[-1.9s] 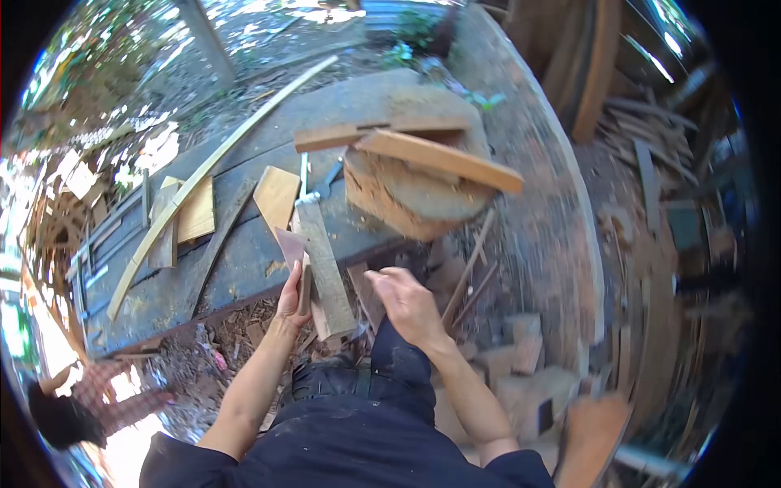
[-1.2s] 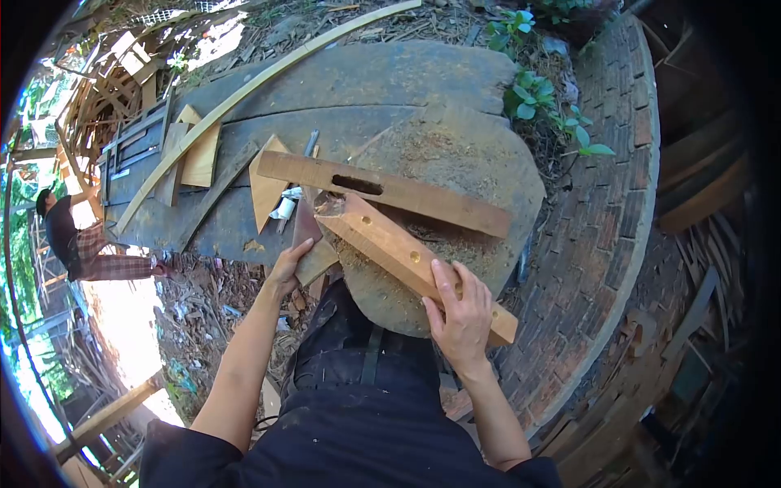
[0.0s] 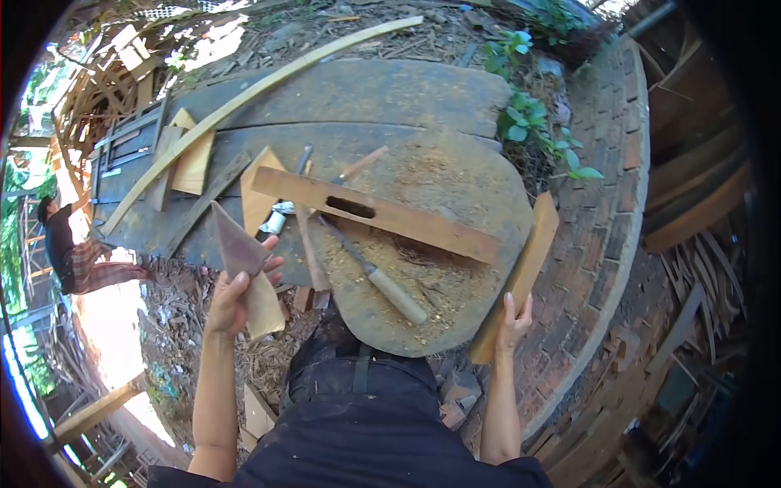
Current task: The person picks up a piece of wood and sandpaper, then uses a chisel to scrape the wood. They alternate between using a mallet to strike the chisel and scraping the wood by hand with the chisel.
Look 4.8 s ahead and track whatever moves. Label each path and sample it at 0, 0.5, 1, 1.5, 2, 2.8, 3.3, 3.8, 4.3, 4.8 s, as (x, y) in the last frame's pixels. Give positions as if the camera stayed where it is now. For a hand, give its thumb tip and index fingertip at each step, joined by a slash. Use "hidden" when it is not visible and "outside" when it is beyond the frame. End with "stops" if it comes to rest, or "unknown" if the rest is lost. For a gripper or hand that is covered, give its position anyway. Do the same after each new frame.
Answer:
pointed wooden beam with round holes: (517, 278) (518, 257) hidden hidden hidden hidden hidden hidden hidden hidden
wooden beam with mortise slot: (378, 213) (396, 218) (426, 260) (519, 304) hidden hidden hidden hidden hidden hidden
reddish sandpaper sheet: (248, 266) (275, 182) (315, 141) (246, 197) (287, 235) (247, 267) (364, 163) (404, 209) (384, 168) (390, 173)
weathered grey wood block: (311, 250) (311, 250) (311, 250) (311, 250) (311, 250) (270, 250) (392, 200) (421, 240) (418, 195) (419, 209)
narrow chisel with pale handle: (372, 271) (372, 271) (372, 271) (372, 271) (372, 271) (387, 258) (510, 248) (507, 264) (486, 247) (516, 271)
left hand: (244, 274)/(259, 240) (273, 176)/(284, 166) (297, 136)/(324, 127) (268, 209)/(249, 197) (297, 252)/(298, 233) (260, 267)/(266, 256) (347, 254)/(342, 212) (377, 263)/(382, 224) (360, 241)/(354, 192) (368, 244)/(357, 201)
right hand: (510, 296)/(526, 283) (478, 292)/(507, 272) (506, 350)/(546, 271) (515, 322)/(533, 308) (490, 313)/(503, 298) (396, 287)/(406, 264) (492, 275)/(503, 264) (489, 285)/(503, 276) (482, 272)/(495, 260) (506, 291)/(520, 272)

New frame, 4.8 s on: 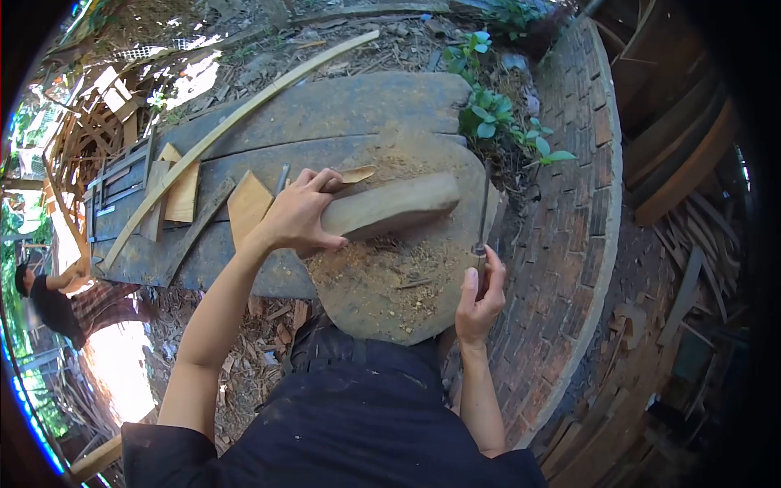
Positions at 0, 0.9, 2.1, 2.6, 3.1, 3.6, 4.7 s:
reddish sandpaper sheet: (350, 177) (368, 169) (275, 268) (279, 278) (309, 270) (417, 250) (446, 243)
weathered grey wood block: (384, 207) (381, 258) (376, 236) (382, 236) (382, 236) (382, 236) (378, 248)
narrow chisel with pale handle: (481, 249) (451, 242) (460, 244) (491, 247) (419, 243) hidden (426, 220)
left hand: (338, 243)/(326, 207) (333, 213)/(357, 189) (267, 246)/(273, 232) (273, 258)/(278, 248) (304, 271)/(303, 248) (406, 274)/(381, 216) (361, 237)/(349, 190)
right hand: (474, 270)/(486, 250) (453, 265)/(462, 242) (389, 290)/(407, 257) (483, 245)/(497, 239) (427, 257)/(431, 232) (435, 269)/(434, 236) (463, 238)/(476, 242)

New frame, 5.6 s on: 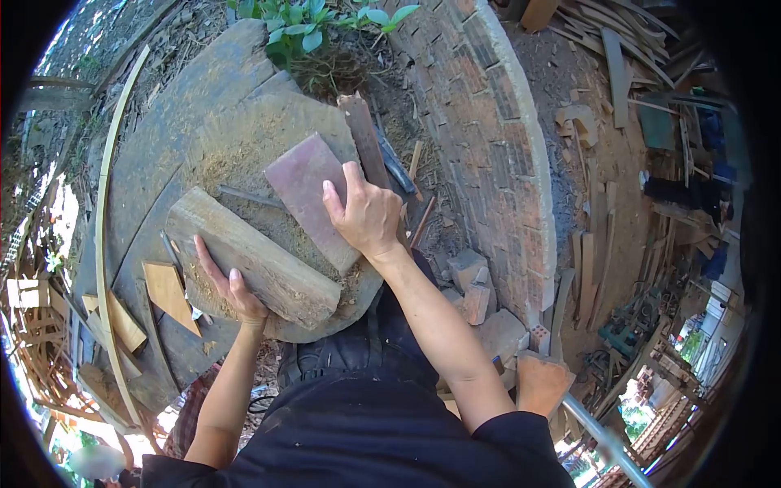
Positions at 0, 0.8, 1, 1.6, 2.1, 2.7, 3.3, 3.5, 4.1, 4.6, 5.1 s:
reddish sandpaper sheet: (315, 198) (323, 200) (324, 203) (328, 191) (331, 186) (340, 195) (402, 188) (403, 194) (335, 256) (223, 292) (121, 335)
weathered grey wood block: (254, 259) (258, 253) (261, 249) (267, 265) (252, 266) (231, 253) (236, 248) (236, 248) (252, 260) (317, 231) (261, 251)
narrow chisel with pale handle: (262, 201) (262, 201) (262, 201) (262, 201) (262, 201) (262, 201) (262, 201) (262, 201) (262, 201) (262, 201) (318, 134)
left hand: (234, 271)/(193, 237) (258, 243)/(194, 220) (280, 234)/(205, 216) (261, 255)/(200, 225) (257, 248)/(193, 228) (254, 274)/(199, 240) (152, 250)/(162, 234) (185, 246)/(177, 226) (255, 309)/(225, 271) (250, 327)/(191, 269) (122, 341)/(102, 335)
right hand: (329, 184)/(347, 175) (326, 183)/(345, 175) (325, 187)/(340, 172) (328, 178)/(347, 173) (331, 171)/(348, 168) (341, 182)/(357, 182) (427, 177)/(403, 173) (435, 182)/(407, 175) (353, 252)/(347, 236) (248, 323)/(223, 319) (328, 149)/(308, 128)

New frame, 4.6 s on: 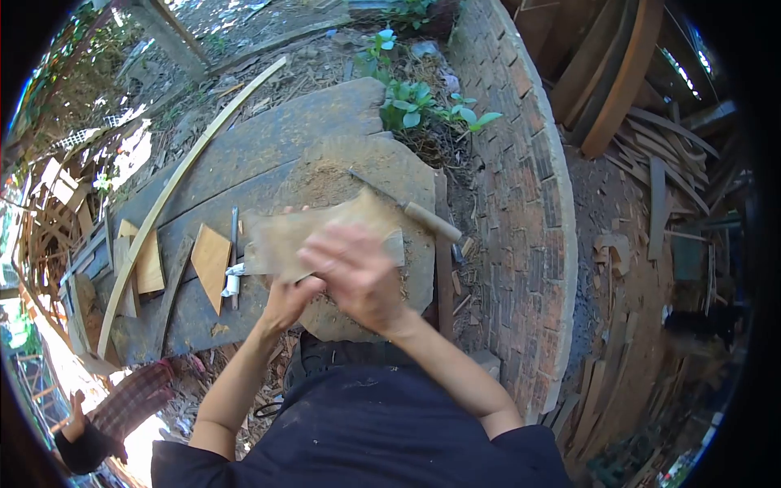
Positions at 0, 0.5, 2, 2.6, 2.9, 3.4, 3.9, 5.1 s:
reddish sandpaper sheet: (317, 238) (173, 245) (240, 228) stops
weathered grey wood block: (388, 249) (328, 255) (321, 255) (311, 256) (311, 256) (339, 258) (343, 252) (343, 243)
narrow chisel with pale handle: (406, 206) (407, 183) (350, 189) stops
wide chisel with reddish-brown handle: hidden (271, 207) (271, 207) (271, 207) (271, 207) (263, 217) (263, 217) (414, 262)
left hand: (323, 274)/(295, 214) (167, 251)/(153, 232) (270, 258)/(251, 237) (244, 268)/(242, 274) (272, 277)/(267, 279) (254, 260)/(261, 266) (269, 234)/(264, 218) (308, 266)/(292, 233)
right hand: (324, 270)/(309, 254) (415, 195)/(407, 174) (368, 243)/(370, 213) (345, 267)/(346, 226) (350, 273)/(344, 225) (379, 295)/(373, 260) (378, 290)/(383, 250) (418, 275)/(429, 245)

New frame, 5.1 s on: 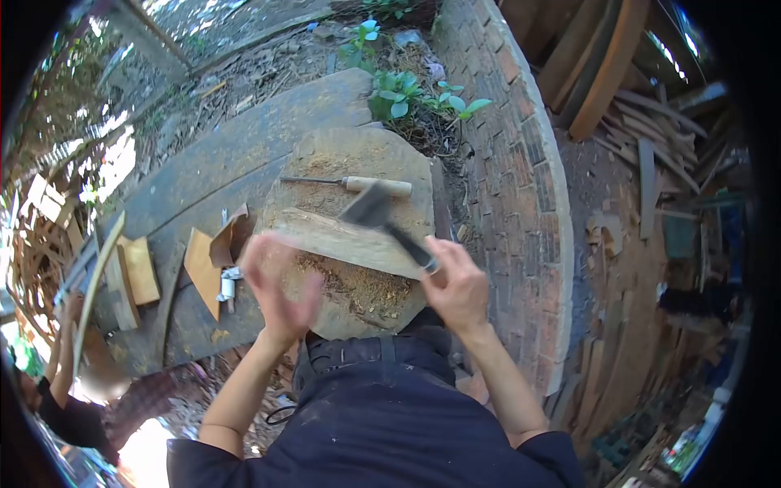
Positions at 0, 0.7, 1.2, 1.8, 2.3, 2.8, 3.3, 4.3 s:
weathered grey wood block: (348, 242) (328, 269) (339, 295) (314, 248) (299, 243) (313, 207) (324, 200) (342, 198)
wide chisel with reddish-brown handle: (421, 256) (441, 235) (451, 267) (460, 244) (418, 143) (385, 166) (411, 185) (426, 151)
left hand: (313, 268)/(295, 234) (275, 315)/(200, 263) (315, 326)/(294, 280) (305, 272)/(262, 206) (308, 252)/(256, 196) (326, 209)/(279, 151) stops
right hand: (423, 268)/(432, 237) (390, 248)/(398, 232) (432, 289)/(436, 255) (446, 251)/(475, 228) (375, 145)/(413, 178) (344, 158)/(362, 172) (443, 136)/(449, 153) (384, 141)/(400, 162)

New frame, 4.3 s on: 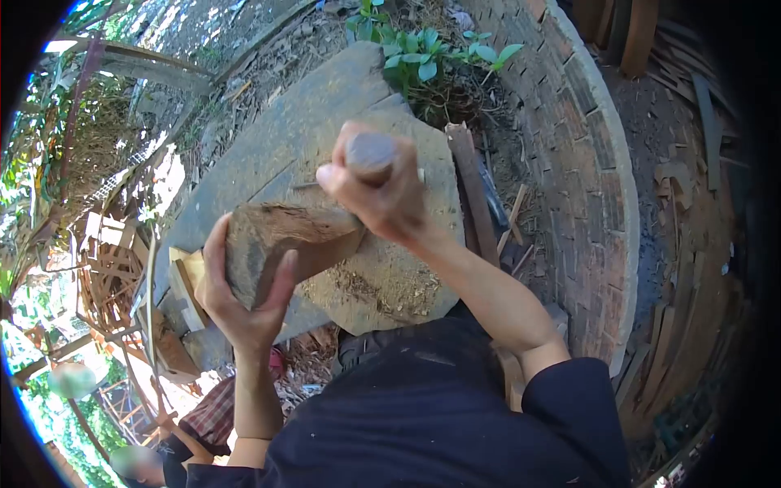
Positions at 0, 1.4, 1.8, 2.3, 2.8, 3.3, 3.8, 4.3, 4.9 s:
weathered grey wood block: (290, 244) (323, 273) (328, 267) (336, 263) (330, 270) (333, 261) (337, 263) (336, 261) (325, 273)
wide chisel with reddish-brown handle: (367, 171) (418, 291) (428, 359) (433, 350) (411, 344) (428, 351) (395, 303) (396, 333) (463, 349)
left hand: (286, 250)/(227, 210) (312, 300)/(350, 287) (321, 289)/(354, 275) (331, 284)/(359, 269) (317, 293)/(351, 273) (325, 288)/(370, 271) (326, 290)/(370, 273) (326, 290)/(366, 266) (311, 303)/(353, 272)
right hand: (320, 169)/(348, 186) (439, 321)/(435, 284) (465, 386)/(441, 365) (460, 377)/(444, 352) (440, 366)/(425, 333) (458, 379)/(432, 353) (429, 335)/(401, 304) (439, 361)/(402, 335) (484, 383)/(479, 343)

